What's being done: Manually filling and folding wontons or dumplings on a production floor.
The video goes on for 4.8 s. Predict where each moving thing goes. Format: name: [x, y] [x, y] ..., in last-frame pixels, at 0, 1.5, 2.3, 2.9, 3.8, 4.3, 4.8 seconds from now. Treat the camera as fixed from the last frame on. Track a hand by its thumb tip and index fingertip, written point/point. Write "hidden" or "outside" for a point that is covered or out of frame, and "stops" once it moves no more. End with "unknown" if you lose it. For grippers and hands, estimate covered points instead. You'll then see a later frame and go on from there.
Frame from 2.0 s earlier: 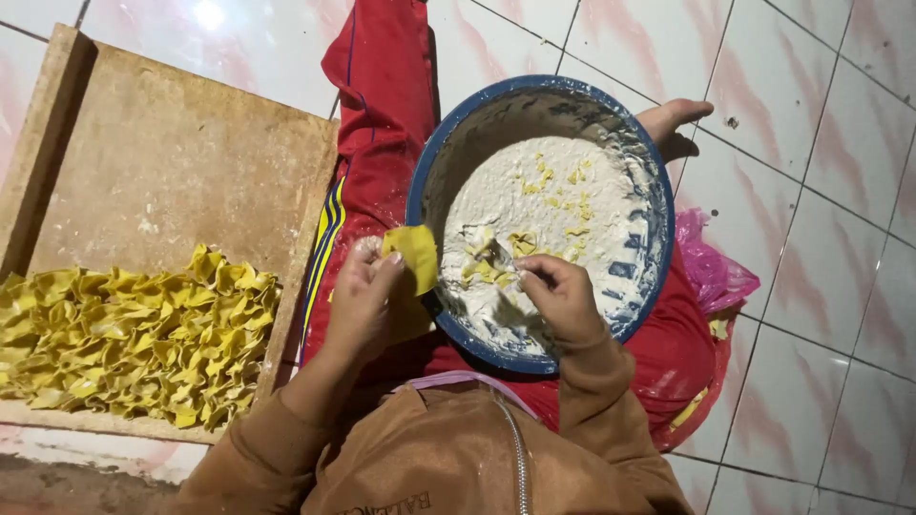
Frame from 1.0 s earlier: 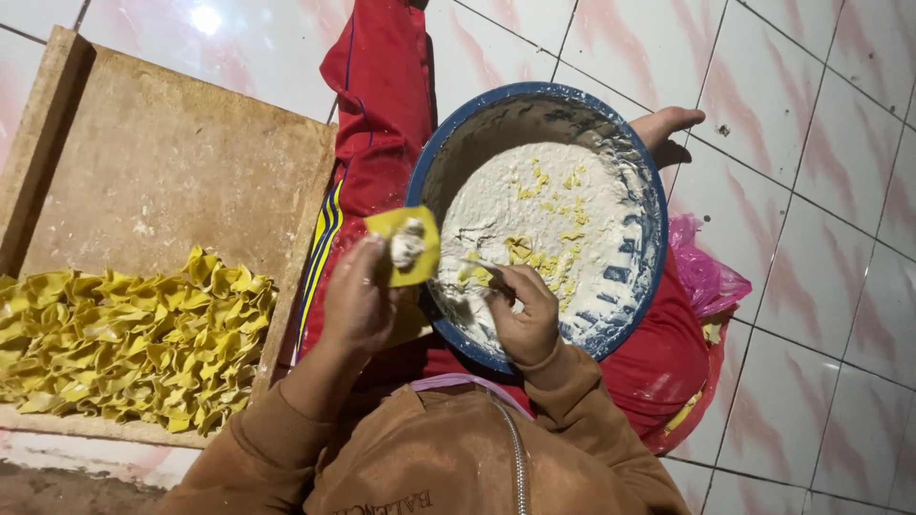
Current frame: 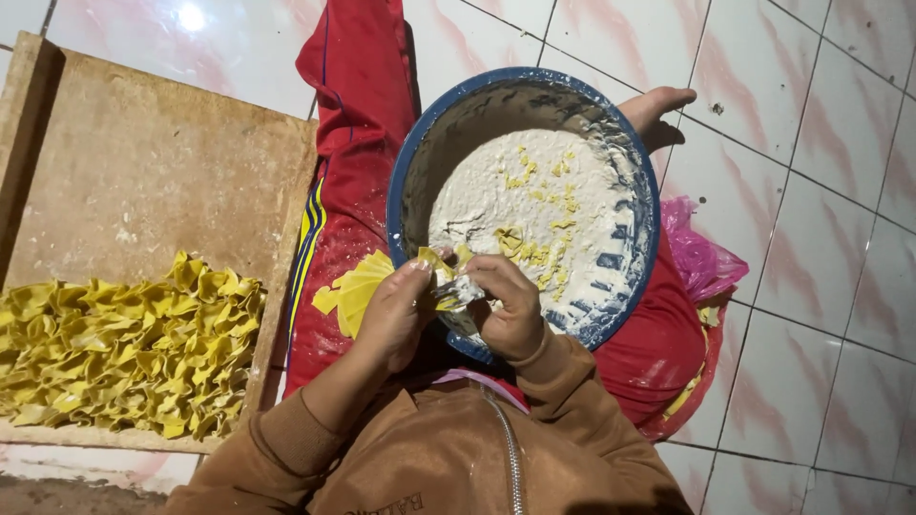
metal fork: [472, 298] [472, 276] [492, 286] [496, 288] [495, 293] [477, 296] [478, 295]
yellow wonton wrapper: [444, 279] [450, 265] [457, 280] [457, 288] [471, 284] [440, 292] [145, 266]
left hand: [430, 267]/[442, 262] [451, 287]/[444, 246] [450, 272]/[456, 270] [455, 293]/[456, 277] [460, 298]/[464, 277] [434, 304]/[445, 274] [152, 263]/[136, 263]
right hand: [460, 286]/[460, 275] [468, 279]/[473, 264] [470, 283]/[470, 280] [479, 284]/[480, 270] [467, 302]/[477, 269] [470, 296]/[475, 281] [479, 304]/[482, 297]

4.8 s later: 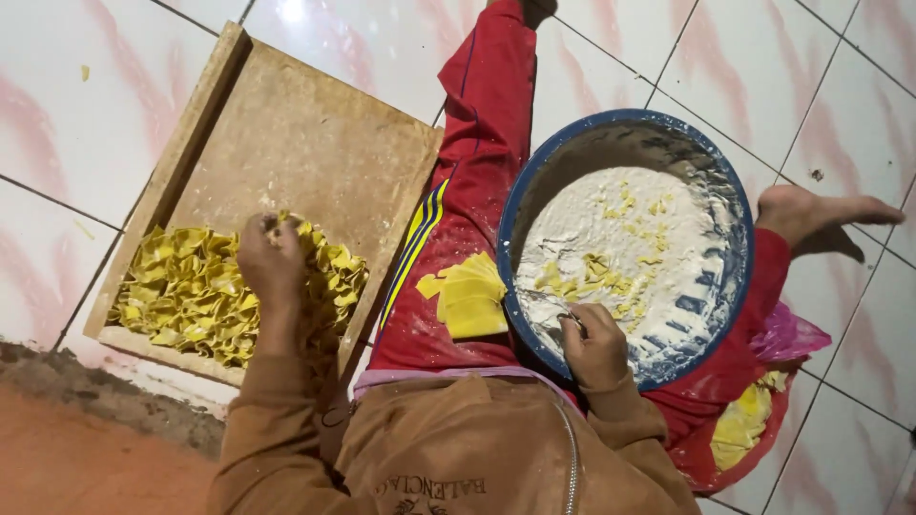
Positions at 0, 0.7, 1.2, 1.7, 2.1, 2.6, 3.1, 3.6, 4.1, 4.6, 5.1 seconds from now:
metal fork: [563, 309] [582, 298] [582, 286] [581, 313] [581, 316] [579, 316] [541, 279] [535, 285] [548, 306] [568, 307] [548, 325]
yellow wonton wrapper: hidden hidden [480, 287] [476, 290] [476, 291] [479, 290] [507, 274] [439, 249] [497, 284] [478, 269] [528, 287]
left hand: [289, 226]/[277, 223] [471, 343]/[471, 315] [469, 331]/[477, 317] [466, 301]/[467, 303] [461, 288]/[457, 286] [460, 294]/[459, 301] [518, 298]/[514, 301] [414, 238]/[435, 230] [478, 274]/[484, 285] [458, 258]/[477, 246] [515, 285]/[522, 314]
right hand: [562, 317]/[566, 311] [596, 313]/[595, 303] [593, 317]/[593, 323] [585, 320]/[579, 313] [590, 321]/[585, 312] [587, 328]/[584, 320] [516, 302]/[540, 281] [525, 300]/[534, 284] [560, 316]/[557, 302] [580, 319]/[576, 307] [552, 317]/[556, 310]

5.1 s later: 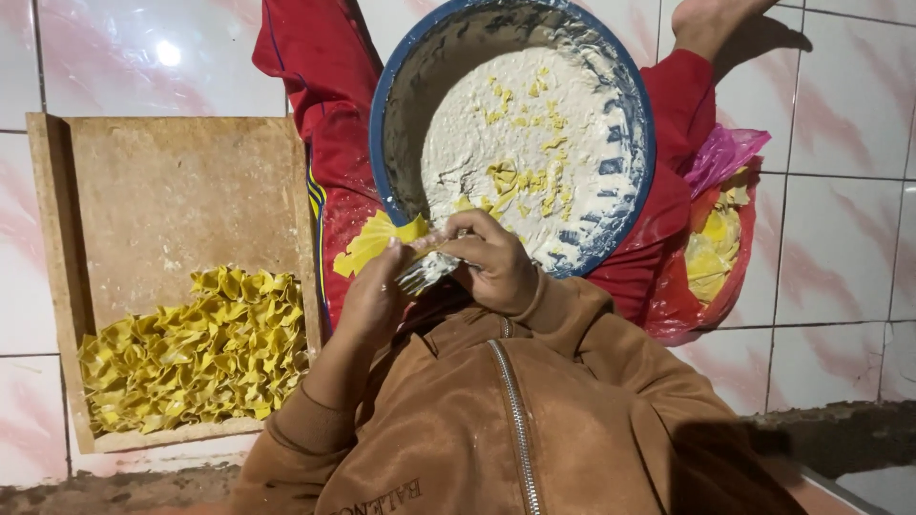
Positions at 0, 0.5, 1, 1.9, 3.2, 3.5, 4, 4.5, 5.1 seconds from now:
metal fork: [437, 266] [454, 243] [438, 274] [463, 250] [468, 221] [473, 216] [435, 221] [405, 237] [444, 217]
yellow wonton wrapper: [417, 236] [427, 259] [428, 256] [445, 253] [262, 278] hidden hidden hidden hidden
yellow wonton wrapper: hidden hidden hidden hidden [404, 252] [421, 242] [418, 234] [394, 261] [395, 259]
left hand: [395, 243]/[420, 264] [400, 254]/[422, 235] [427, 267]/[429, 250] [438, 269]/[439, 246] [267, 258]/[260, 253] [413, 259]/[401, 251] [420, 255]/[412, 238] [372, 247]/[380, 239] [348, 253]/[366, 243]
right hand: [437, 257]/[439, 248] [449, 251]/[454, 237] [446, 259]/[437, 255] [449, 250]/[451, 249] [466, 246]/[462, 233] [470, 238]/[465, 226] [435, 248]/[440, 235] [419, 250]/[404, 243] [428, 244]/[435, 230]

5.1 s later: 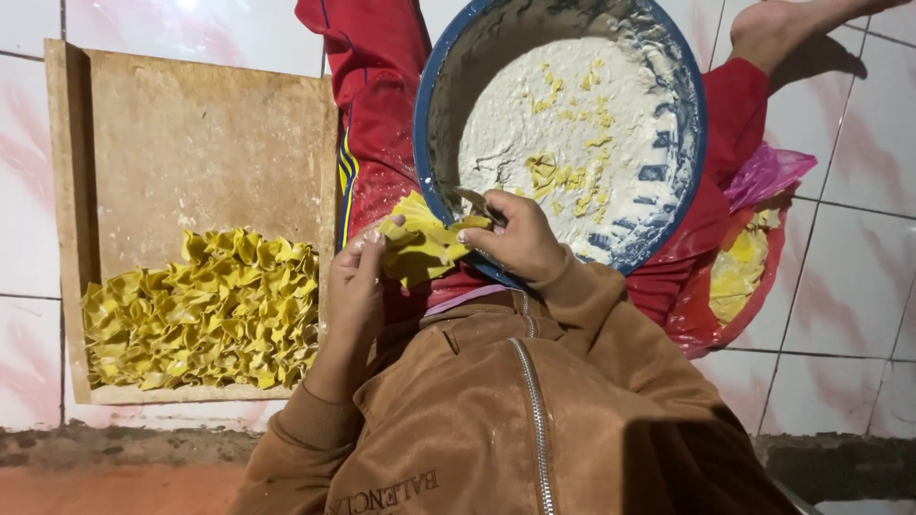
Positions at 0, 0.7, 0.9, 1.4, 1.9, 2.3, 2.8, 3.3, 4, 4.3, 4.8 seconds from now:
metal fork: [482, 209] [468, 226] [479, 217] [499, 208] [533, 197] [536, 215] [542, 209] [539, 185] [550, 173] [527, 182] [510, 195]
yellow wonton wrapper: [426, 246] [448, 256] [454, 257] [468, 229] [480, 217] [486, 217] [500, 221] [486, 198] [448, 211] [439, 203] [444, 193]
left hand: [383, 236]/[402, 227] [446, 258]/[430, 235] [453, 261]/[441, 250] [467, 236]/[446, 237] [483, 205]/[472, 201] [480, 219]/[473, 204] [505, 230]/[502, 202] [490, 222]/[469, 168] [446, 205]/[443, 181] [434, 200]/[437, 182] [427, 188]/[437, 185]
right hand: [462, 235]/[470, 222] [454, 252]/[444, 233] [464, 262]/[459, 228] [483, 239]/[484, 219] [505, 215]/[509, 200] [507, 214]/[509, 208] [520, 198]/[517, 194] [506, 220]/[517, 197] [560, 184]/[554, 178] [534, 192]/[526, 192] [523, 208]/[516, 199]

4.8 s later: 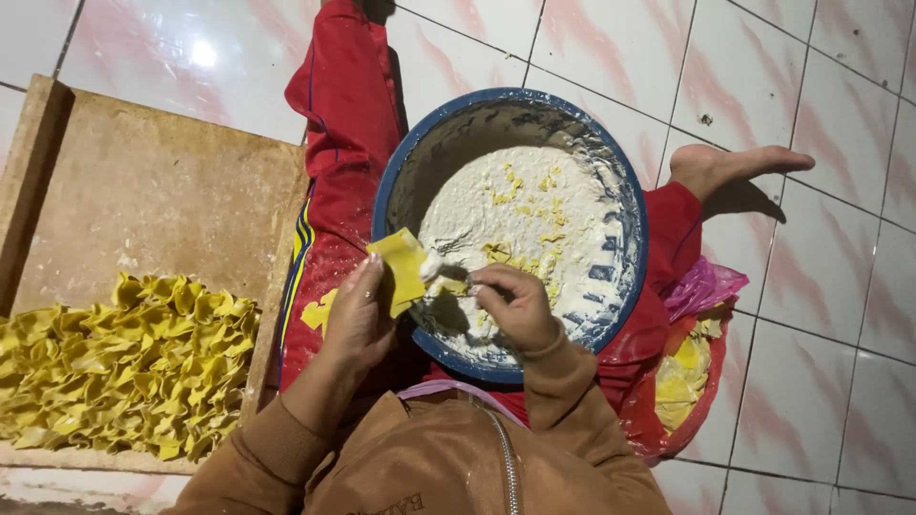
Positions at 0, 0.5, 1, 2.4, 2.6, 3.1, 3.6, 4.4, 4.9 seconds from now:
metal fork: [464, 278] [478, 279] [473, 275] [459, 314] [457, 314] [486, 298] [479, 317] [500, 295] [491, 298]
yellow wonton wrapper: [399, 267] [380, 262] [371, 260] [436, 295] [438, 292] [437, 299] [446, 308] [449, 292] [449, 295]
left hand: [382, 261]/[392, 259] [350, 250]/[374, 239] [342, 253]/[349, 257] [411, 277]/[413, 305] [426, 285]/[422, 319] [410, 285]/[432, 275] [443, 303]/[446, 285] [440, 298]/[442, 282] [441, 299]/[438, 283]
right hand: [475, 291]/[469, 282] [482, 277]/[471, 271] [488, 283]/[480, 279] [456, 303]/[450, 291] [450, 312]/[447, 294] [461, 289]/[459, 288] [453, 305]/[452, 299] [479, 293]/[476, 293] [474, 302]/[473, 291]

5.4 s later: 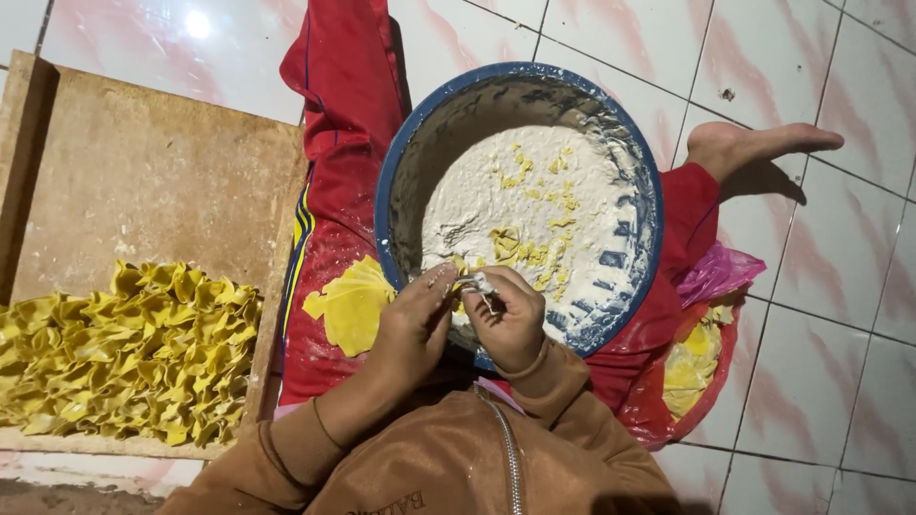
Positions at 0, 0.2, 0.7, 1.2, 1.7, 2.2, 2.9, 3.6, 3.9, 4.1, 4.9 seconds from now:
metal fork: [482, 289] [474, 292] [486, 289] [506, 273] [497, 265] [487, 267] [486, 257] [488, 301] [498, 303] [484, 311] [446, 277]
yellow wonton wrapper: [458, 282] [455, 288] [447, 288] [437, 299] [256, 283] hidden hidden hidden hidden hidden hidden
yellow wonton wrapper: [355, 313] [355, 313] [355, 313] [355, 313] [355, 313] [355, 313] [355, 313] [355, 313] [377, 312] [373, 306] [403, 290]
left hand: [454, 302]/[459, 273] [452, 300]/[455, 267] [446, 297]/[446, 268] [435, 304]/[439, 288] [267, 282]/[254, 273] [280, 299]/[266, 275] [275, 344]/[276, 311] [389, 350]/[394, 339] [387, 346]/[388, 339] [386, 338]/[384, 331] [416, 303]/[414, 303]
right hand: [472, 282]/[467, 279] [467, 282]/[466, 274] [466, 287]/[457, 278] [479, 278]/[477, 274] [478, 274]/[478, 271] [468, 278]/[463, 271] [484, 269]/[476, 251] [493, 307]/[488, 302] [506, 314]/[502, 310] [490, 313]/[483, 308] [437, 305]/[450, 282]

